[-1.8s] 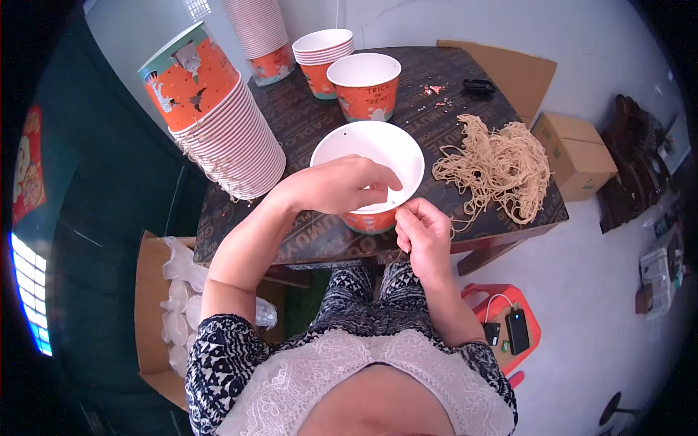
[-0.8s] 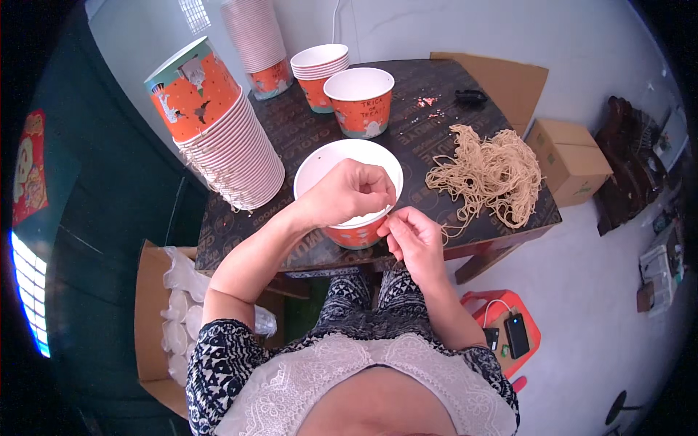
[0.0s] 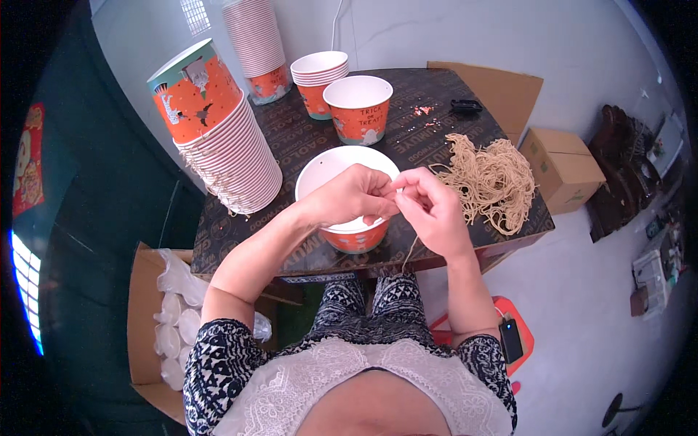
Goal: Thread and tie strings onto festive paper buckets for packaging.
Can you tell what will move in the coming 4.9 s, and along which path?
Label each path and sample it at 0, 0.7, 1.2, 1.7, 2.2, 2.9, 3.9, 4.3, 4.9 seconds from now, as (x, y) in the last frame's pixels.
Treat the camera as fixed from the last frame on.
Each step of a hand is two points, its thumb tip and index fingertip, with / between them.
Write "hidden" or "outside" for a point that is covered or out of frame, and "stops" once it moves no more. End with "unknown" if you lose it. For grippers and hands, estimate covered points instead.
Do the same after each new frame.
orange Halloween paper bucket: (349, 198) (349, 198) (349, 198) (363, 185) (360, 184) (357, 184) (360, 183) (359, 184) (365, 186)
piece of tan twine: (398, 196) (399, 201) (397, 198) (389, 198) (389, 197) (386, 207) (384, 207) (384, 208) (401, 222)
left hand: (392, 213)/(391, 212) (390, 210)/(388, 207) (385, 218)/(383, 212) (376, 201)/(374, 194) (379, 203)/(375, 194) (372, 189)/(369, 188) (378, 208)/(378, 202) (373, 208)/(373, 203) (341, 173)/(351, 172)
right hand: (398, 196)/(398, 195) (401, 211)/(405, 207) (399, 204)/(396, 197) (396, 200)/(395, 197) (391, 203)/(389, 196) (395, 224)/(393, 221) (386, 208)/(382, 212) (389, 211)/(385, 213) (413, 229)/(411, 228)

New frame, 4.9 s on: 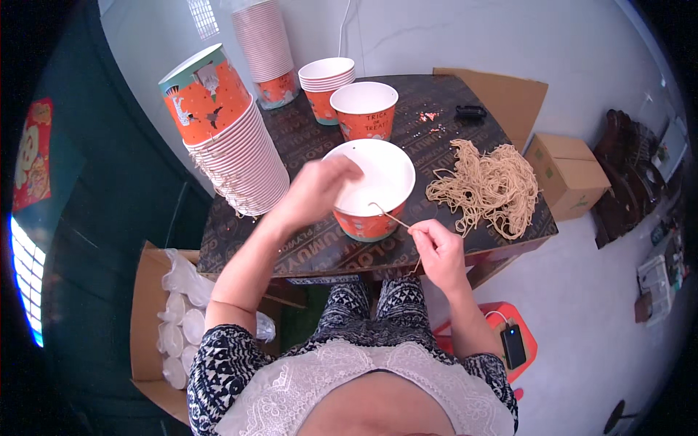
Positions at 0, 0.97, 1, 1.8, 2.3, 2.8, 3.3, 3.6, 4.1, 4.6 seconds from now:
orange Halloween paper bucket: (369, 190) (386, 194) (388, 194) (389, 195) (389, 195) (370, 204) (362, 207) stops
piece of tan twine: (405, 226) (428, 187) (431, 189) (424, 216) (435, 203) (424, 197) (412, 189) stops
left hand: (345, 177)/(356, 176) (387, 194)/(402, 172) (381, 189)/(400, 172) (390, 266)/(385, 267) (357, 210)/(359, 194) (360, 239)/(353, 236) (360, 245)/(355, 239) (360, 243)/(351, 235) (359, 223)/(362, 213) (382, 232)/(388, 224)
right hand: (416, 232)/(414, 231) (439, 203)/(423, 213) (444, 197)/(429, 208) (407, 265)/(409, 238) (408, 249)/(412, 249) (410, 243)/(412, 238) (410, 237)/(416, 240) (408, 235)/(415, 240) (405, 233)/(411, 237) (399, 231)/(402, 234)

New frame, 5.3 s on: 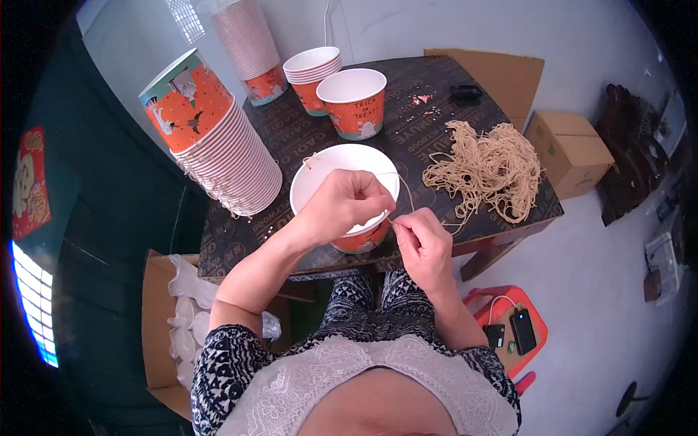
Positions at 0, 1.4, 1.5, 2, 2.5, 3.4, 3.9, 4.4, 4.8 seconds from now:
piece of tan twine: (401, 179) (391, 196) (389, 197) (385, 196) (385, 199) (383, 200) (379, 210) (381, 220) (382, 219)
left hand: (385, 201)/(378, 211) (387, 206)/(380, 206) (387, 210)/(380, 208) (381, 210)/(374, 205) (381, 212)/(371, 205) (377, 203)/(371, 203) (367, 221)/(365, 218) (370, 227)/(370, 221) (376, 218)/(373, 214)
right hand: (397, 226)/(398, 222) (397, 211)/(399, 210) (396, 212)/(398, 211) (393, 205)/(389, 199) (391, 212)/(390, 206) (386, 215)/(386, 210) (387, 208)/(388, 207) (387, 221)/(388, 215) (386, 225)/(387, 219)

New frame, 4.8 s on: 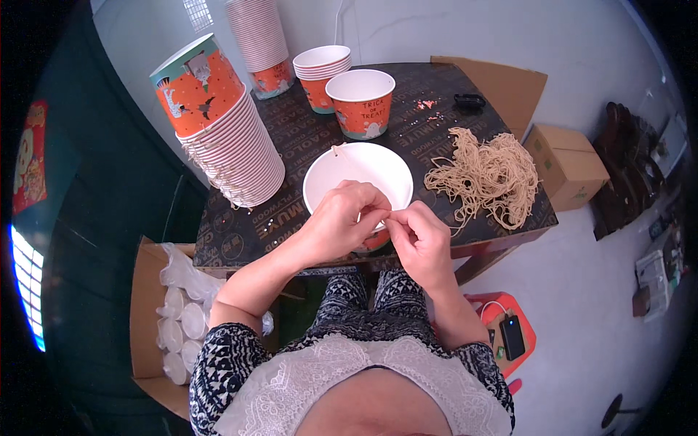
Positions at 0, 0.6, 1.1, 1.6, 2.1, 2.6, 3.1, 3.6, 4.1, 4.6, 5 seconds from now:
orange Halloween paper bucket: (358, 195) (358, 196) (361, 196) (360, 185) (308, 182) (106, 164) (188, 46) (184, 75) (195, 82) stops
orange Halloween paper bucket: (361, 105) (361, 105) (361, 105) (361, 105) (361, 105) (361, 105) (361, 105) (361, 105) (361, 105) (360, 103) (357, 136)
piece of tan twine: (387, 217) (383, 206) (401, 197) (375, 176) (340, 172) hidden hidden hidden hidden hidden hidden
left hand: (381, 216)/(379, 211) (379, 223)/(374, 221) (370, 231)/(369, 232) (354, 206)/(319, 166) (306, 239)/(254, 203) (135, 185)/(66, 180) (182, 87)/(171, 15) (244, 96)/(237, 52) (256, 71)/(252, 38) (345, 112)/(344, 108) (357, 131)/(366, 117)
right hand: (390, 223)/(392, 218) (392, 217)/(390, 219) (422, 195)/(425, 196) (402, 211)/(399, 207) (342, 240)/(341, 236) (371, 225)/(365, 218) (376, 226)/(368, 222) (369, 232)/(364, 227) (370, 235)/(366, 232) (365, 235)/(362, 230) (408, 230)/(403, 225)

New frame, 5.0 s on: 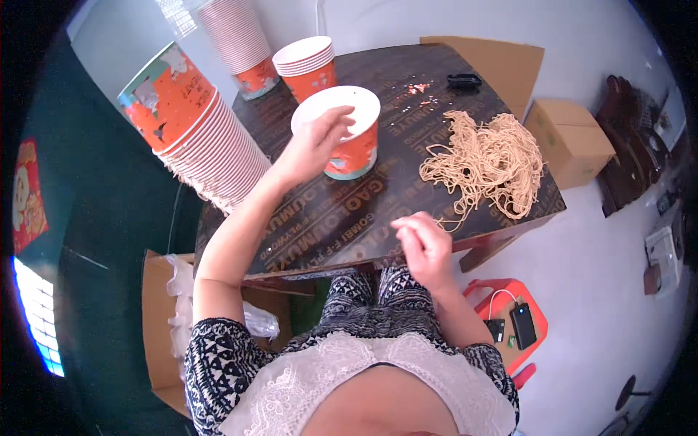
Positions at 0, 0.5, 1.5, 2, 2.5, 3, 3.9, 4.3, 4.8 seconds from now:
orange Halloween paper bucket: (340, 133) (337, 147) (360, 174) (361, 170) (357, 174) (357, 176) (366, 135) stops
tiny paper scraps: (270, 249) (270, 249) (270, 249) (270, 249) (270, 249) (270, 249) (270, 249) (270, 249) (279, 237)
left hand: (340, 127)/(349, 110) (309, 155)/(312, 147) (346, 168)/(347, 158) (342, 177)/(345, 169) (354, 192)/(361, 187) (365, 203)/(366, 202) (252, 221)/(252, 225) (242, 235)/(243, 215) (280, 258)/(283, 235)
right hand: (402, 229)/(396, 225) (416, 206)/(411, 200) (384, 161)/(385, 151) (380, 176)/(384, 160) (378, 199)/(381, 188) (375, 206)/(380, 194) (361, 195)/(355, 171) (334, 244)/(325, 228) (329, 251)/(320, 238)

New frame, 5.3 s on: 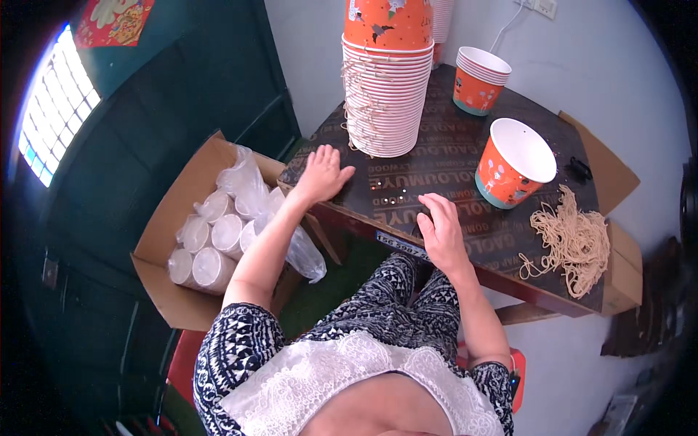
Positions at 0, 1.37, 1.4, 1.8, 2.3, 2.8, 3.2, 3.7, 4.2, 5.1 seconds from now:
piece of tan twine: (530, 267) (530, 267) (530, 267) (530, 267) (530, 267) (530, 267) (530, 267) (530, 267) (530, 262) (536, 254)
tiny paper scraps: (393, 198) (371, 225) (369, 226) (352, 239) (333, 253) (315, 267) hidden hidden hidden hidden
left hand: (350, 169)/(333, 150) (366, 227)/(394, 224) (364, 226)/(391, 223) (362, 226)/(386, 226) (366, 234)/(391, 240) (301, 239)/(338, 243) (214, 244)/(225, 241) (215, 249)/(200, 242) (259, 186)/(261, 177) (487, 244)/(491, 237)
right hand: (418, 216)/(423, 198) (352, 227)/(372, 183) (349, 231)/(369, 185) (335, 251)/(356, 198) (342, 283)/(348, 237) (405, 274)/(401, 249) (405, 274)/(399, 258) (416, 272)/(412, 255) (528, 264)/(531, 263) (540, 251)/(543, 251)

